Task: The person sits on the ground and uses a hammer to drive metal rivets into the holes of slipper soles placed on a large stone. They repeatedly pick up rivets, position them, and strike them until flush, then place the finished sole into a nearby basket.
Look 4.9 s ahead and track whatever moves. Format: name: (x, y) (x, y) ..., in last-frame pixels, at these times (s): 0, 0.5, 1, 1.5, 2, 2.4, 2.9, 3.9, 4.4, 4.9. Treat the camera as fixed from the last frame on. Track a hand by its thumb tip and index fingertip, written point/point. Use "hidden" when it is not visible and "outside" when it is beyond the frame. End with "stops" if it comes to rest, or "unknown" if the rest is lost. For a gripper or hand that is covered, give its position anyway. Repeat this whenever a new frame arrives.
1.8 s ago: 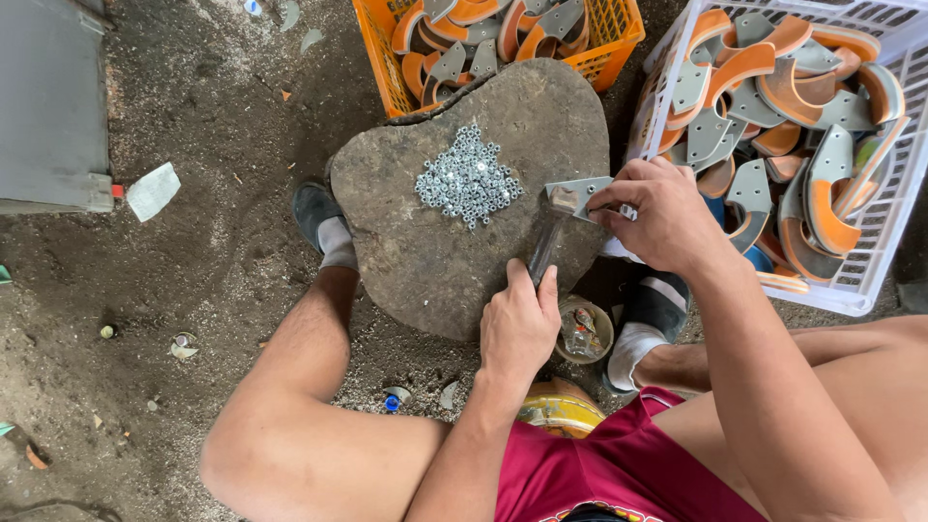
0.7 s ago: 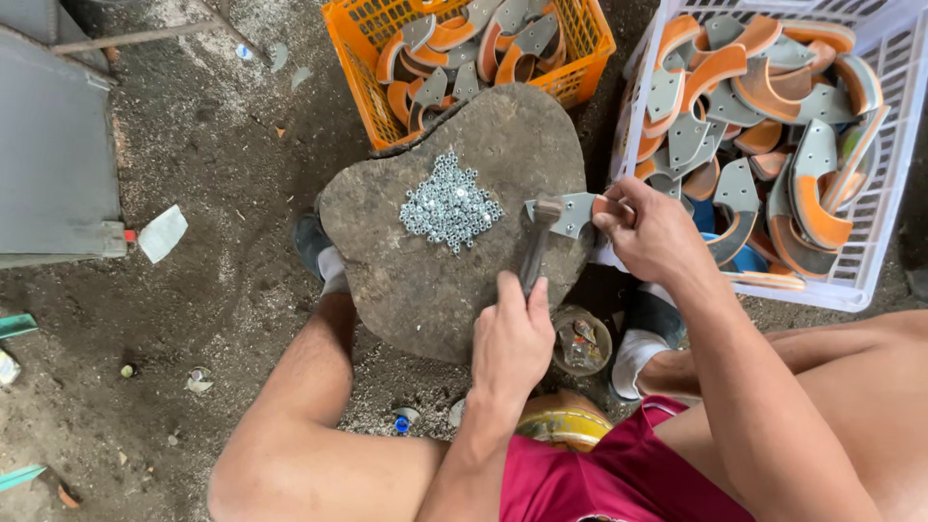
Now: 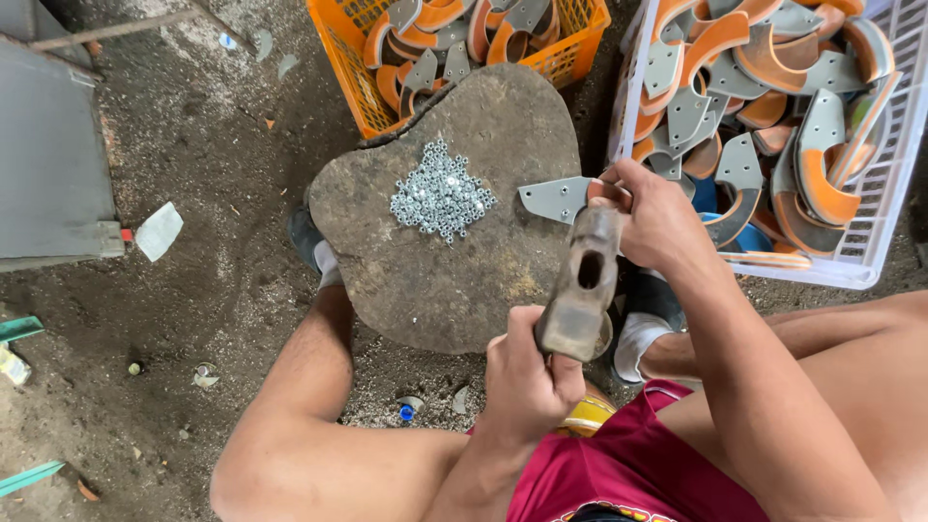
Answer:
hammer: (577, 290) (552, 243) (568, 239) (556, 233) (567, 243) (554, 243) (553, 245) (556, 247) (539, 236) (530, 228)
grey and orange curved sole: (580, 199) (585, 202) (583, 197) (587, 198) (580, 197) (567, 196) (533, 204) (533, 204) (589, 194) (586, 199)
left hand: (569, 328)/(551, 316) (557, 290)/(534, 290) (564, 285)/(542, 290) (558, 281)/(533, 278) (564, 288)/(541, 292) (554, 287)/(526, 287) (552, 287)/(530, 299) (550, 289)/(525, 296) (536, 298)/(518, 300) (531, 284)/(514, 283)
right hand: (596, 204)/(610, 191) (600, 211)/(609, 195) (603, 208)/(612, 191) (605, 206)/(612, 188) (606, 206)/(613, 191) (593, 191)/(596, 160) (478, 170)/(476, 158) (551, 175)/(558, 160) (584, 200)/(609, 197) (576, 199)/(606, 195)

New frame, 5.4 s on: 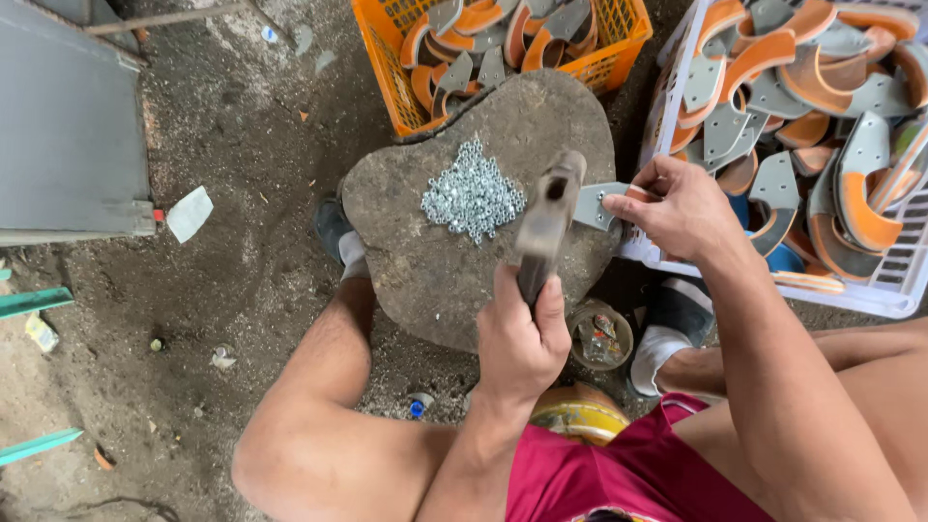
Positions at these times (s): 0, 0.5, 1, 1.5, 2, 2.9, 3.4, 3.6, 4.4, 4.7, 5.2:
hammer: (545, 225) (547, 257) (550, 258) (552, 253) (547, 255) (574, 254) (573, 246) (573, 250) (568, 248) (564, 248) (581, 231)
grey and orange curved sole: (609, 202) (631, 203) (481, 36) stops
grey and orange curved sole: hidden hidden hidden (688, 188) (754, 169) (594, 225) (594, 225) (594, 225) (599, 222) (617, 215) (626, 220)
left hand: (553, 284)/(534, 280) (555, 302)/(548, 306) (555, 298)/(549, 310) (556, 292)/(547, 306) (556, 295)/(547, 307) (570, 291)/(545, 297) (570, 290)/(546, 296) (567, 289)/(542, 294) (566, 287)/(542, 299) (567, 288)/(543, 296) (586, 268)/(562, 274)
right hand: (610, 205)/(640, 204) (629, 195)/(648, 197) (700, 119)/(694, 141) (689, 197)/(687, 185) (788, 184)/(769, 199) (577, 187)/(570, 175) (527, 188)/(525, 176) (591, 180)/(587, 165) (619, 219)/(603, 204) (633, 229)/(645, 209) (635, 231)/(640, 210)

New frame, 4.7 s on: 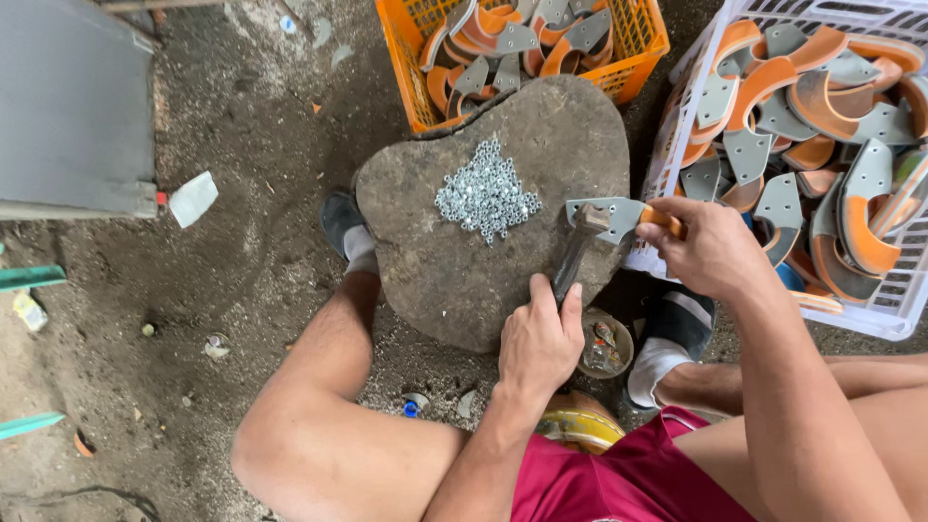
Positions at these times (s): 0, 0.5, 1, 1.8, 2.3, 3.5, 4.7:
hammer: (577, 246) (595, 230) (592, 238) (586, 250) (582, 248) (585, 250) (583, 243)
grey and orange curved sole: (632, 216) (640, 222) (631, 219) (615, 215) (610, 208) (628, 206) (622, 202)
left hand: (578, 286)/(552, 293) (599, 267)/(574, 272) (593, 278)/(562, 269) (580, 292)/(556, 299) (578, 289)/(551, 293) (584, 292)/(560, 298) (578, 281)/(550, 280)
right hand: (644, 233)/(656, 214) (647, 234)/(651, 214) (639, 234)/(647, 213) (545, 195)/(536, 184) (624, 229)/(619, 215) (633, 219)/(647, 192) (629, 207)/(636, 185)

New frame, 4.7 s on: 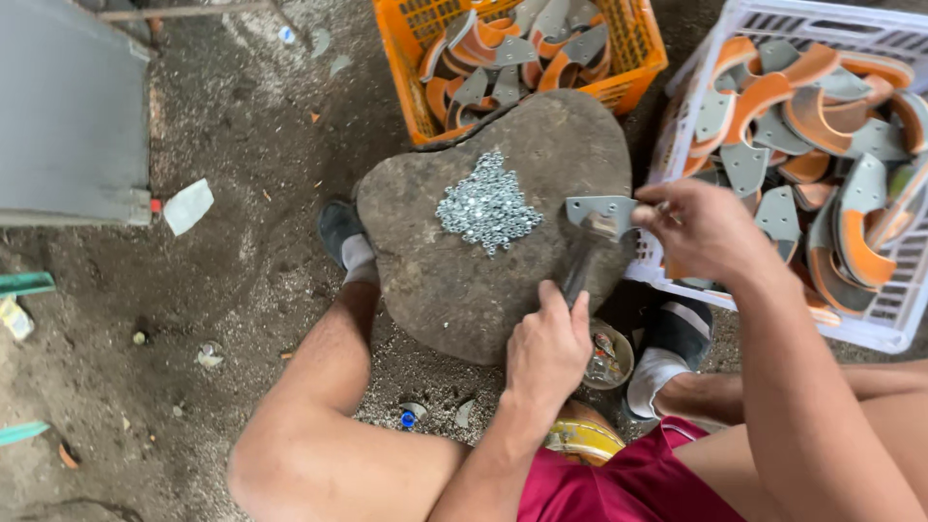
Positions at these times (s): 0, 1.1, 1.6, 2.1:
right hand: (633, 219)/(639, 197) (581, 188)/(573, 182) (590, 200)/(583, 194) (616, 207)/(641, 191)

